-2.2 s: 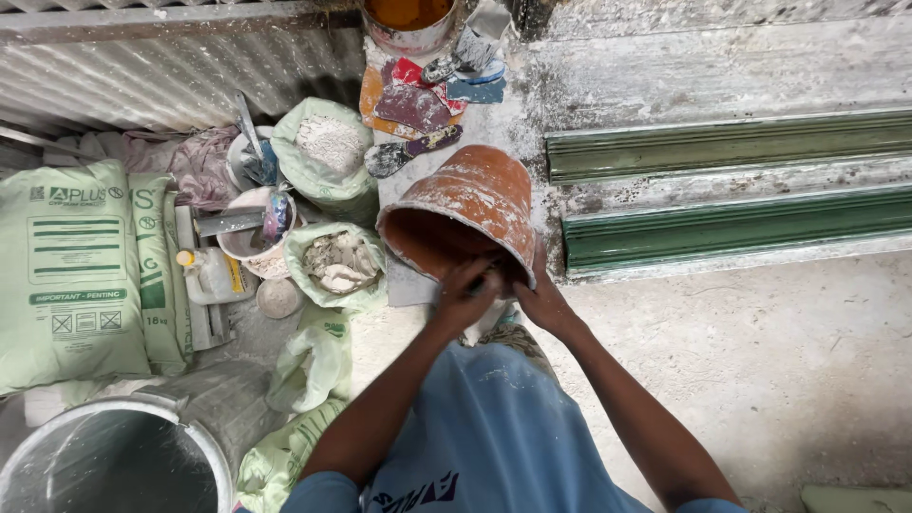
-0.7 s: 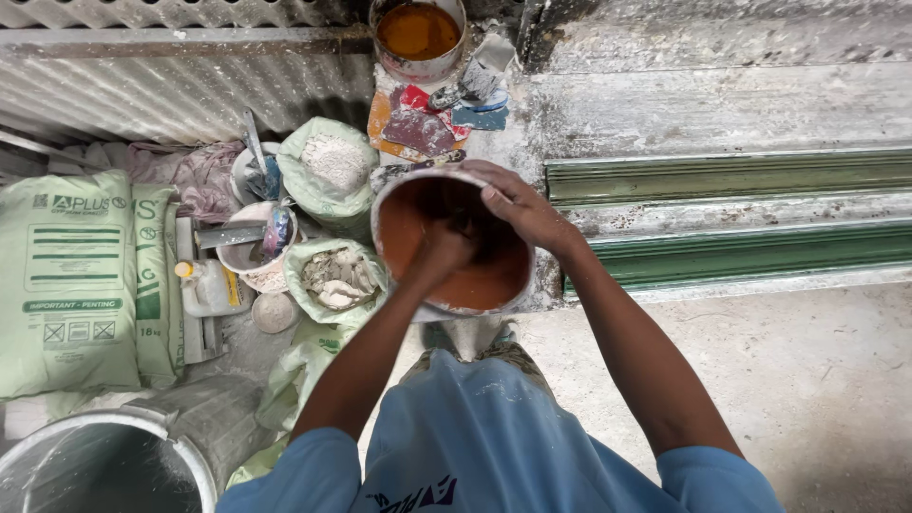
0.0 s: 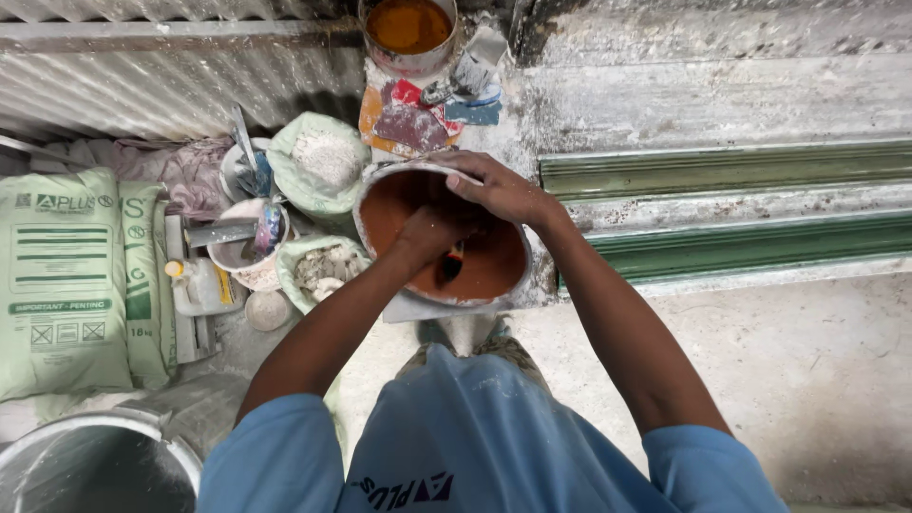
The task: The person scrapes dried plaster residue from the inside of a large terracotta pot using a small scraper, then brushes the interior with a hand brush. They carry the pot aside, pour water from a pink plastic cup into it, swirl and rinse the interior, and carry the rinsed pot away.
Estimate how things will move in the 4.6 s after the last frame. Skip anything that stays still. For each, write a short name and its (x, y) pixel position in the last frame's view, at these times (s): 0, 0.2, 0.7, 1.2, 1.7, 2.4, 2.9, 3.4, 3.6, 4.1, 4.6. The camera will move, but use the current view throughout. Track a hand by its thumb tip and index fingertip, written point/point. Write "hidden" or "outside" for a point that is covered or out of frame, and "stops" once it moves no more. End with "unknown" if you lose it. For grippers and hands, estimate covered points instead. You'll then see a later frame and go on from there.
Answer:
terracotta pot with plaster-crusted rim: (443, 235) (443, 232) (436, 232) (435, 233) (429, 222) (423, 219) (434, 218) (458, 208) (468, 212) (465, 246) (460, 233)
wooden-handled paintbrush: (456, 248) (468, 234) (452, 240) (453, 239) (454, 218) (445, 241) (402, 225) (375, 147) (372, 67) (407, 23) (424, 2)
left hand: (473, 227)/(478, 219) (460, 220)/(462, 217) (452, 234)/(453, 230) (457, 226)/(465, 214) (438, 214)/(433, 217) (442, 248)/(428, 248) (415, 246)/(404, 231) (385, 141)/(393, 144) (378, 73)/(379, 77) (406, 24)/(407, 38) (387, 124)/(378, 123)
right hand: (450, 181)/(434, 161) (454, 174)/(436, 159) (435, 169)/(425, 156) (424, 176)/(412, 164) (429, 157)/(420, 144) (427, 140)/(421, 136) (465, 141)/(450, 138) (506, 144)/(485, 137) (523, 160)/(512, 149) (520, 212)/(514, 202) (520, 206)/(508, 212)

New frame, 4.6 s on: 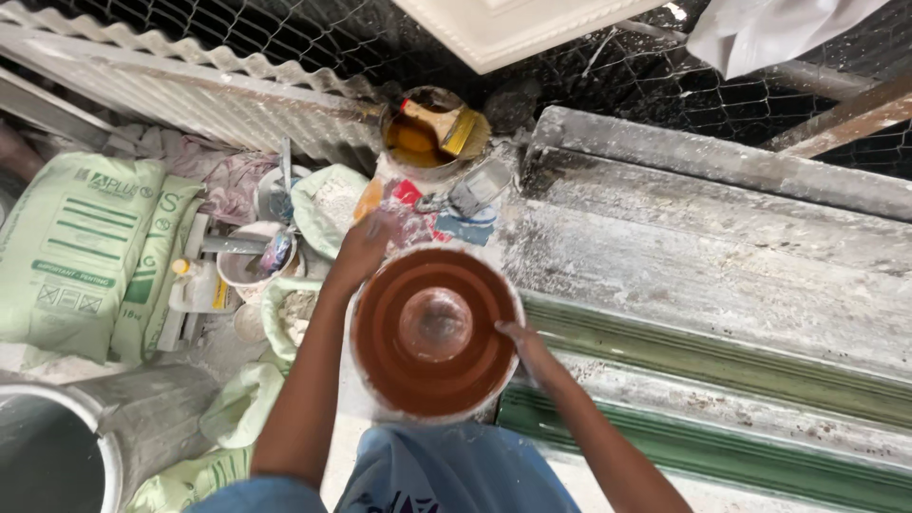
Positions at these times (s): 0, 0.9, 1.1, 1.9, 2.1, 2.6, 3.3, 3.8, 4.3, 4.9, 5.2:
terracotta pot with plaster-crusted rim: (436, 331) outside outside outside outside outside outside outside outside outside outside
left hand: (390, 217)/(387, 210) (481, 431)/(476, 414) (587, 497)/(575, 472) outside outside outside outside outside outside outside outside
right hand: (500, 324)/(492, 321) outside/(589, 478) outside outside outside outside outside outside outside outside outside

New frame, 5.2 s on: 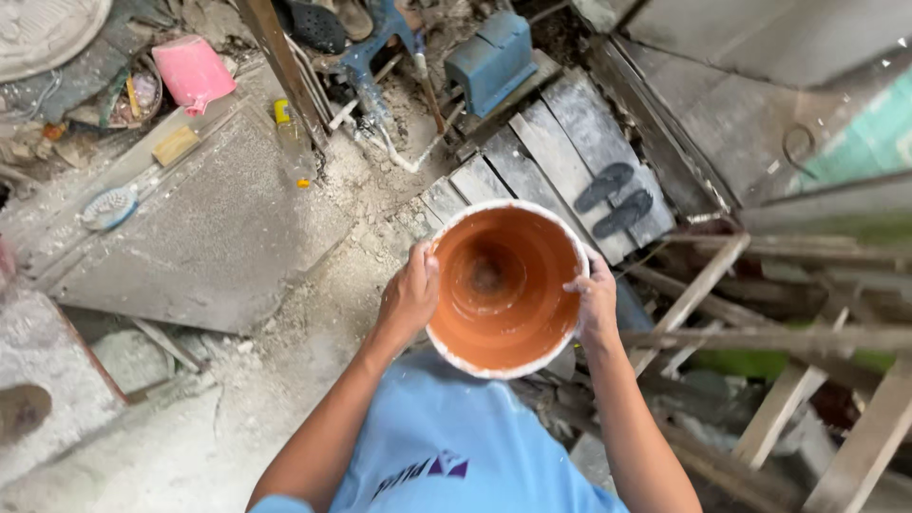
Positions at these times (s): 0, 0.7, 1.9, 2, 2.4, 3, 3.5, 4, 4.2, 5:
terracotta pot with plaster-crusted rim: (504, 288) (484, 102) (368, 290) (353, 291) (345, 296) stops
pink plastic cup with handle: (194, 73) (194, 73) (194, 73) (194, 73) (194, 73) (175, 73) (360, 225) (352, 168) stops
left hand: (432, 265)/(426, 245) (418, 127)/(392, 127) (398, 297)/(402, 304) (384, 294)/(389, 300) (362, 263)/(364, 269) (162, 119)/(150, 112) (387, 228)/(384, 232) (374, 182)/(373, 189) stops
right hand: (571, 288)/(572, 249) (515, 58)/(481, 38) (382, 145)/(375, 148) (368, 127)/(361, 129) (368, 135)/(361, 138) (370, 139)/(349, 133) (368, 145)/(351, 135) (347, 142)/(343, 134) (345, 142)/(340, 133) (355, 126)/(344, 133)

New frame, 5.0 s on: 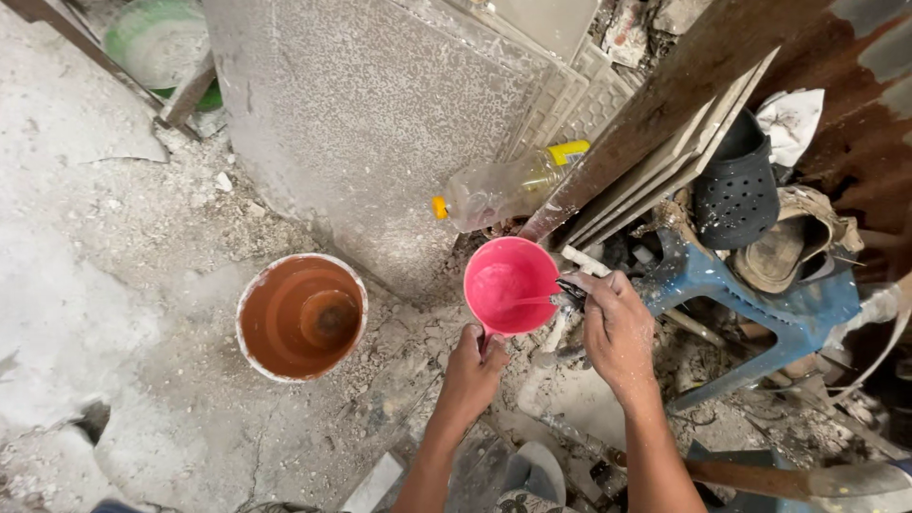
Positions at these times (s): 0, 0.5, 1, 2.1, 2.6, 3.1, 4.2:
pink plastic cup with handle: (512, 286) (511, 295) (519, 306) (519, 309) (516, 305) (514, 302) (514, 292)
left hand: (498, 339)/(491, 342) (495, 341)/(488, 349) (497, 347)/(489, 357) (493, 344)/(486, 360) (492, 341)/(484, 359) (493, 339)/(483, 357) (496, 346)/(500, 343)
right hand: (593, 293)/(574, 275) (593, 301)/(574, 279) (598, 305)/(578, 282) (602, 310)/(576, 284) stops

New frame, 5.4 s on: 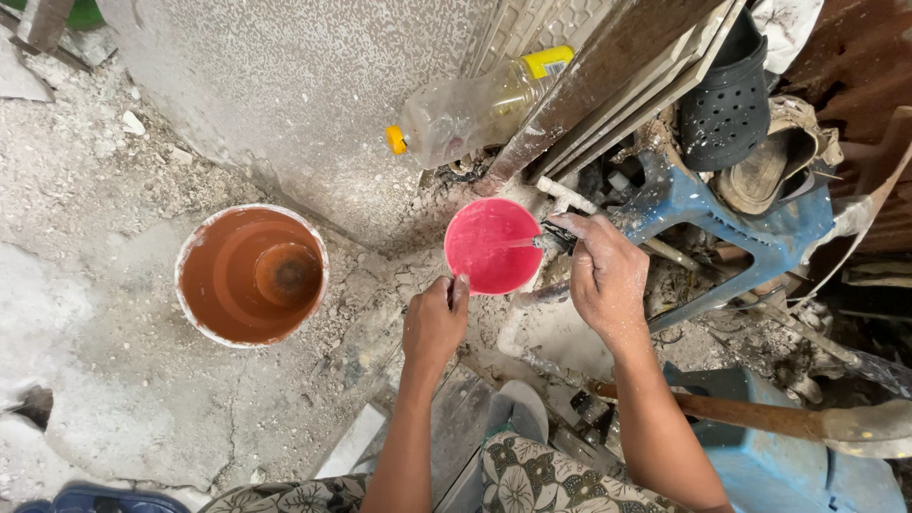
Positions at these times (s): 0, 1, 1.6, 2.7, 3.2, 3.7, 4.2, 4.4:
left hand: (463, 278)/(455, 297) (470, 279)/(457, 298) (474, 287)/(472, 306) (464, 290)/(459, 303) stops

